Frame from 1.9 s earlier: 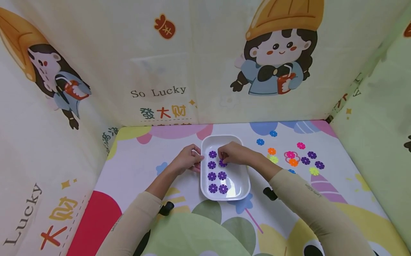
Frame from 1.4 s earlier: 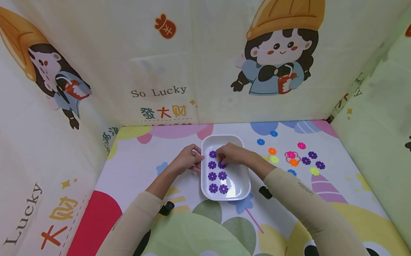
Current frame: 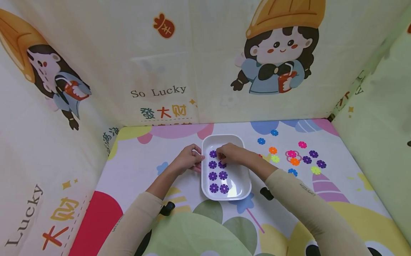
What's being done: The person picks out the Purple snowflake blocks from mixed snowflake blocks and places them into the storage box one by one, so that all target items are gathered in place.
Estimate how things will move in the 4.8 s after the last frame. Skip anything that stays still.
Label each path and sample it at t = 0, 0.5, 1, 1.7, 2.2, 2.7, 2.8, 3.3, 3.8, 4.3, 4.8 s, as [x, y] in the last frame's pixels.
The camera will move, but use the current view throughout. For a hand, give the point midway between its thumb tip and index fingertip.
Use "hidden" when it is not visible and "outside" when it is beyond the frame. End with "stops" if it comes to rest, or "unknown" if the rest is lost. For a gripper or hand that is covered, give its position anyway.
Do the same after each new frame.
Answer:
purple snowflake block: [307, 160] [307, 160] [307, 160] [307, 160] [307, 160] [306, 160] [306, 159] [307, 159] [307, 158] [305, 158] [292, 154]
right hand: [219, 163] [225, 159] [240, 156] [275, 151] [298, 151] [308, 159] [308, 159] [310, 162] [310, 161] [309, 160] [295, 155]

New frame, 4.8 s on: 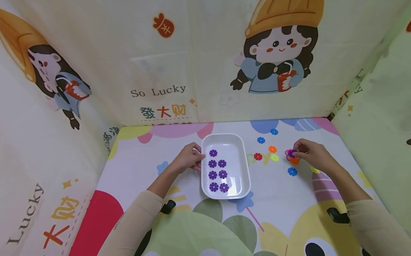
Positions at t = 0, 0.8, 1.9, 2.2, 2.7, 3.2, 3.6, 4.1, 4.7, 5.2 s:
purple snowflake block: [292, 153] [261, 157] [232, 172] [232, 176] [233, 182] [234, 185] stops
right hand: [295, 154] [263, 157] [231, 174] [229, 178] [230, 184] [229, 187] [229, 188] [228, 187] [227, 181] [247, 167]

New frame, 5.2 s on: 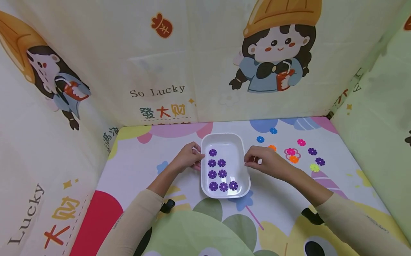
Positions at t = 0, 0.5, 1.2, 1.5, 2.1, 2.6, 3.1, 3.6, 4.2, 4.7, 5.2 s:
purple snowflake block: [320, 161] [320, 161] [320, 161] [320, 161] [319, 161] [320, 161] [318, 160] [309, 156] [289, 152] [272, 152] [252, 154]
right hand: [246, 167] [278, 156] [314, 155] [322, 160] [324, 163] [325, 163] [322, 161] [312, 156] [292, 152] [274, 152] [252, 154]

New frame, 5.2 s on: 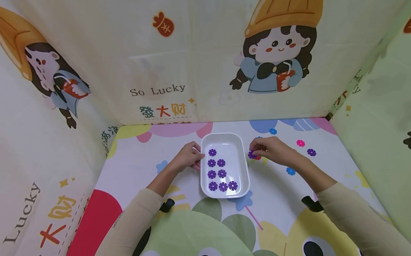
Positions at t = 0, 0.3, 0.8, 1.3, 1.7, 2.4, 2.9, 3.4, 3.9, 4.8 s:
purple snowflake block: [252, 154] [242, 157] [232, 162] [231, 167] [231, 169] [232, 172] stops
right hand: [252, 154] [241, 157] [230, 163] [229, 168] [228, 170] [228, 174] [228, 173] [227, 170] [239, 157] [297, 146]

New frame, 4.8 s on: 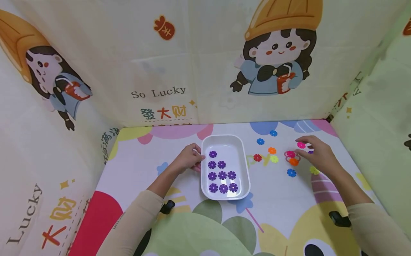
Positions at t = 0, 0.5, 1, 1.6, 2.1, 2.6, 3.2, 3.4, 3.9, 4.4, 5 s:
purple snowflake block: [311, 152] [311, 152] [312, 154] [312, 154] [311, 152] [316, 150] [315, 150] [313, 149] [297, 144] [276, 144] [255, 147]
right hand: [298, 148] [312, 153] [313, 156] [314, 156] [315, 154] [321, 151] [320, 151] [318, 149] [300, 145] [277, 144] [255, 147]

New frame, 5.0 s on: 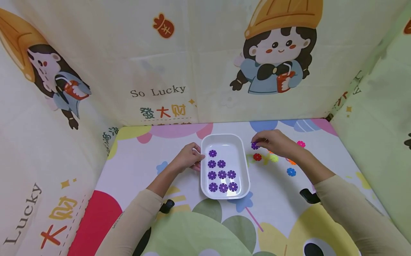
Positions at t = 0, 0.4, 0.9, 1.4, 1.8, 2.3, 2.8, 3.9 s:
purple snowflake block: [255, 146] [242, 149] [231, 154] [229, 159] [230, 161] stops
right hand: [255, 146] [241, 150] [229, 156] [226, 161] stops

